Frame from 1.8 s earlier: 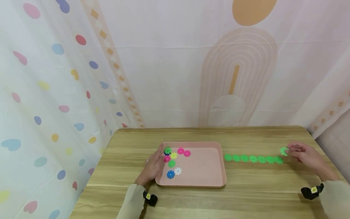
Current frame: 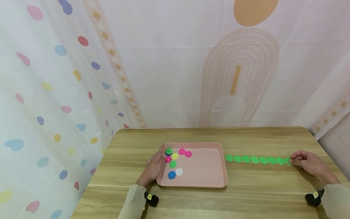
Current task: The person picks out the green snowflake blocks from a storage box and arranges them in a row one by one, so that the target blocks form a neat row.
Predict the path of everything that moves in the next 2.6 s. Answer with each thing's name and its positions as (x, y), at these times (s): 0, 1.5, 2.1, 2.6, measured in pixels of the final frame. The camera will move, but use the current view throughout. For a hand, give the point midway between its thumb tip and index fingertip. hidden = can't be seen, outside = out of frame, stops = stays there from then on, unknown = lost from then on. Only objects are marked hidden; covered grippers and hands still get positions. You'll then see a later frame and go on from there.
right hand: (280, 158) (259, 146) (227, 146) (192, 156)

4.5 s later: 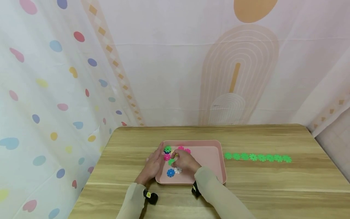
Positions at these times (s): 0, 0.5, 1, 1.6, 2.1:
right hand: (163, 162) (164, 162) (164, 163) (166, 160) (170, 157)

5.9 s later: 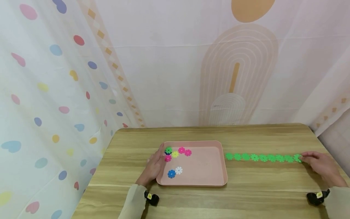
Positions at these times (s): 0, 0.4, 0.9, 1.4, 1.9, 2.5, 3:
right hand: (292, 154) (292, 155) (292, 155) (292, 156) (284, 147) (244, 138) (211, 138)

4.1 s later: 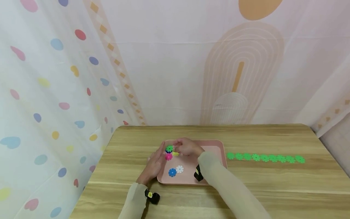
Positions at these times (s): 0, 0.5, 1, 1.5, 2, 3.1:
green snowflake block: (170, 148) (169, 148) (169, 150) (169, 154) (175, 155) (220, 141)
right hand: (165, 147) (161, 148) (163, 151) (163, 154) (168, 151) (212, 139)

